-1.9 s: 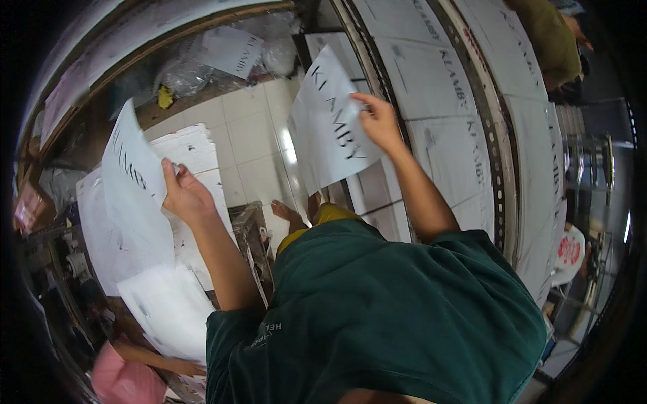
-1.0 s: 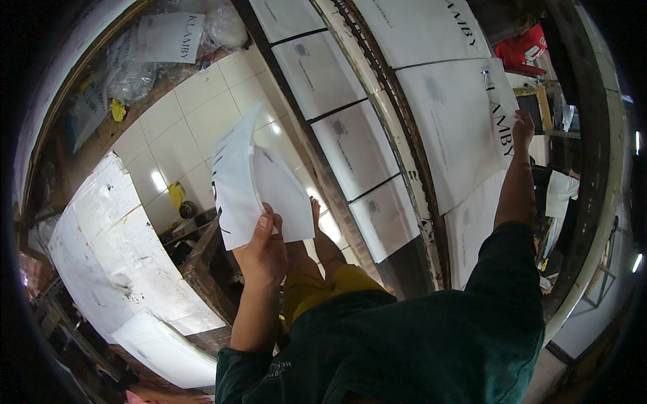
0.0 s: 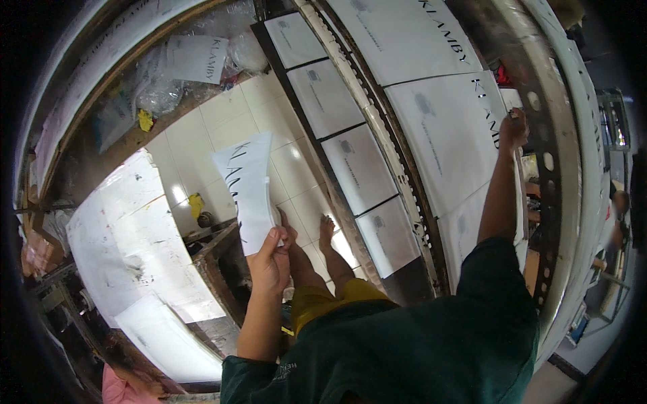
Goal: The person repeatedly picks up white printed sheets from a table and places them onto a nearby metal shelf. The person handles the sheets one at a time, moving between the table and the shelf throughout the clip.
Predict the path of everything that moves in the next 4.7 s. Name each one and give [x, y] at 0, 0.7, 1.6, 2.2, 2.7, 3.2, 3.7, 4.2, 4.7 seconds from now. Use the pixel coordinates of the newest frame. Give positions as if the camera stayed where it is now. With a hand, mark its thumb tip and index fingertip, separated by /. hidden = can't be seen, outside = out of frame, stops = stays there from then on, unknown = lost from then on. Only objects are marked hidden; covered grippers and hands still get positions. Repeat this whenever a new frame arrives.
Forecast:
white KLAMBY printed sheet: [448, 136] [473, 190] stops
white KLAMBY printed sheet: [249, 190] [268, 242] [288, 193] [271, 188] [306, 190] [307, 236] [376, 297] [471, 232] [472, 211]
white KLAMBY printed sheet: hidden hidden hidden hidden [197, 389] [169, 357] [158, 336] [184, 330] [250, 290]
left hand: [276, 231]/[264, 217] [275, 284]/[277, 272] [199, 301]/[210, 289] [199, 324]/[205, 314] [207, 352]/[204, 334] [156, 271]/[140, 279] [217, 265]/[176, 262] [217, 291]/[212, 284] [279, 387]/[271, 392]
right hand: [509, 119]/[513, 109] [252, 211]/[244, 206] [316, 82]/[321, 54] [311, 75]/[314, 58] [322, 98]/[321, 82] [349, 143]/[346, 130] [432, 269]/[432, 257] [528, 221]/[526, 216] [524, 193]/[525, 187]

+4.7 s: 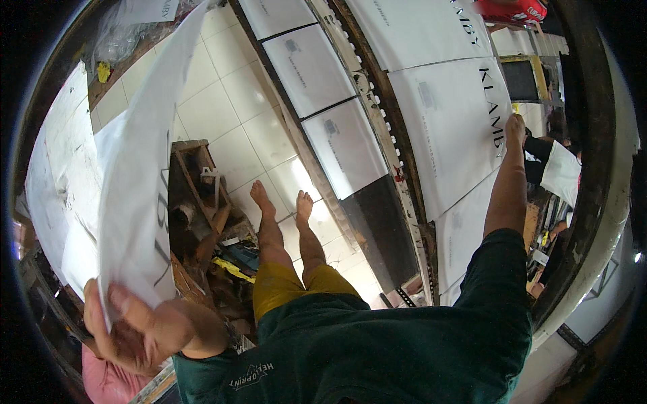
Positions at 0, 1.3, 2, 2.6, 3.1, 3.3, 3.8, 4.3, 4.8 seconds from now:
white KLAMBY printed sheet: [448, 129] [470, 150] stops
white KLAMBY printed sheet: [142, 182] [286, 232] [317, 196] [310, 214] [298, 207] [299, 201] [308, 180] [319, 176] [337, 192]
white KLAMBY printed sheet: hidden hidden hidden hidden hidden hidden [141, 347] [141, 347] [99, 293]
left hand: [110, 298]/[93, 300] [281, 294]/[293, 307] [244, 300]/[232, 302] [208, 282]/[197, 273] [165, 259]/[165, 244] [146, 260]/[147, 246] [130, 277]/[132, 253] [81, 249]/[83, 241] [77, 231]/[76, 239]
right hand: [510, 114]/[510, 109] [288, 194]/[283, 168] [342, 172]/[345, 162] [342, 163]/[343, 163] [356, 150]/[347, 147] [359, 146]/[351, 142] [371, 132]/[362, 127] [385, 135]/[377, 128] [403, 182]/[397, 174]

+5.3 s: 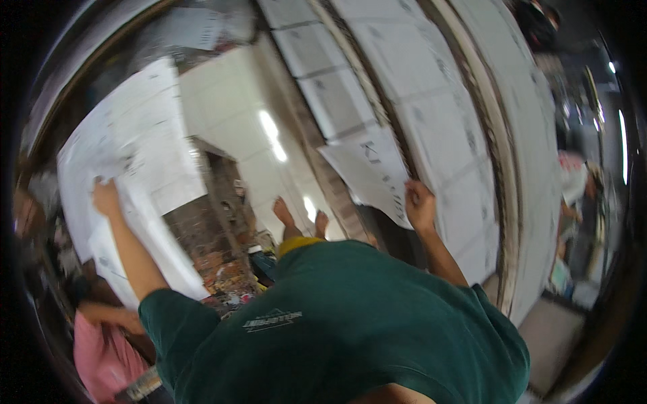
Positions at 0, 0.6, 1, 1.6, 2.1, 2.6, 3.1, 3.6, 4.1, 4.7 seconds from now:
white KLAMBY printed sheet: [369, 177] [452, 224] [449, 212] [456, 223] stops
white KLAMBY printed sheet: [131, 237] [310, 163] [332, 203] [332, 203] [376, 232] [426, 285] [455, 286] [463, 274] [473, 275] [473, 275]
left hand: [112, 178]/[102, 177] [305, 147]/[296, 135] [318, 198]/[309, 190] [335, 228]/[333, 218] [391, 273]/[393, 265] [430, 258]/[434, 250] [424, 280]/[429, 270] [375, 275]/[377, 267] [387, 278]/[388, 269] [338, 271]/[325, 261]
right hand: [413, 193]/[411, 186] [498, 215]/[500, 208] [496, 198]/[498, 191] [472, 192]/[475, 186] [392, 251]/[393, 248] [457, 296]/[459, 291] [499, 263]/[499, 262] [501, 248]/[503, 246] [460, 244]/[469, 234] [452, 227]/[460, 216]

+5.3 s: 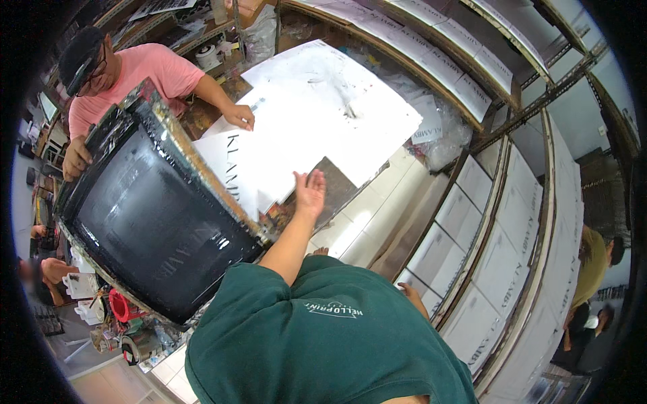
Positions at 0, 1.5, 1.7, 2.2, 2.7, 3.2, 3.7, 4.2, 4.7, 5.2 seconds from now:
white KLAMBY printed sheet: [227, 167] [385, 280] [386, 313] [400, 323] [398, 332] [409, 302] stops
left hand: [295, 173]/[308, 174] [317, 290]/[313, 273] [323, 294]/[316, 273] [314, 299]/[311, 278] [311, 300]/[309, 280] [319, 290]/[315, 273] [385, 251]/[378, 242] [394, 205]/[385, 199] [359, 166]/[350, 165] [321, 158]/[311, 156]
right hand: [396, 293]/[398, 284] [409, 318]/[409, 316] [411, 341]/[408, 342] [430, 350]/[429, 347] [431, 352]/[435, 355] [358, 300]/[359, 298] [425, 275]/[427, 274] [416, 255]/[416, 256] [423, 192]/[420, 191] [432, 203]/[429, 204]

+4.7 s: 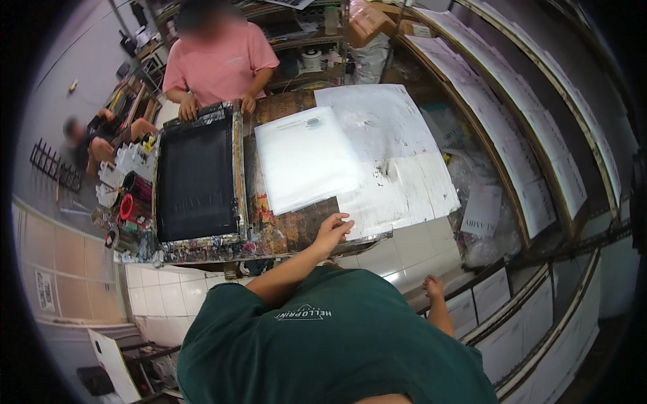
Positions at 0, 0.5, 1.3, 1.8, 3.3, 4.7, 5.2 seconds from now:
white KLAMBY printed sheet: hidden hidden [245, 161] [347, 154] [389, 359] [414, 339] [414, 339]
left hand: [353, 222]/[350, 217] [329, 197]/[324, 191] [283, 176]/[290, 176] [363, 153]/[373, 155] [312, 296]/[321, 278] [313, 292]/[321, 276] [364, 304]/[363, 299]
right hand: [426, 281]/[427, 279] [427, 296]/[426, 296] [441, 295]/[441, 291] [442, 249]/[440, 246] [397, 394]/[395, 395] [406, 352]/[410, 361] [375, 319]/[392, 320]

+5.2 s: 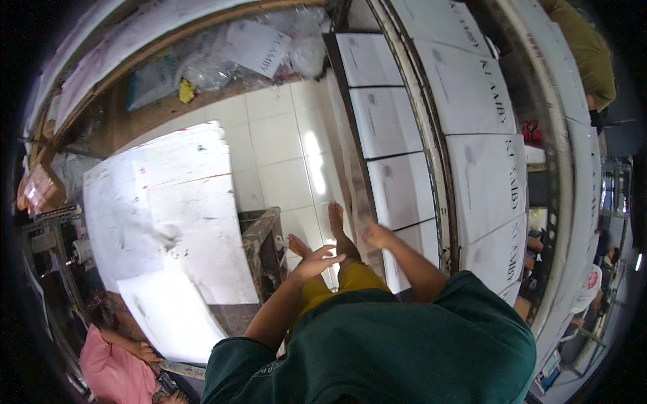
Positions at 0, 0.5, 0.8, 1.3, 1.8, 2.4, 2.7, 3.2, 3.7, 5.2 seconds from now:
white KLAMBY printed sheet: hidden hidden hidden hidden hidden [185, 367] [155, 333] [115, 115] [281, 77] [405, 140]
left hand: [340, 259]/[334, 248] [269, 280]/[281, 232] [194, 285]/[217, 245] [187, 291]/[190, 262] [180, 320]/[179, 310] [186, 337]/[188, 319] [155, 304]/[154, 290] [162, 157]/[188, 133] [334, 213]/[322, 190] [313, 241]/[292, 232]
right hand: [361, 235]/[367, 211] [373, 166]/[387, 150] [354, 158]/[355, 145] [313, 93]/[312, 84] [298, 101]/[294, 92] [332, 95]/[323, 88] [311, 84]/[307, 81] [166, 95]/[170, 97] [340, 87]/[337, 85] [447, 120]/[454, 123]

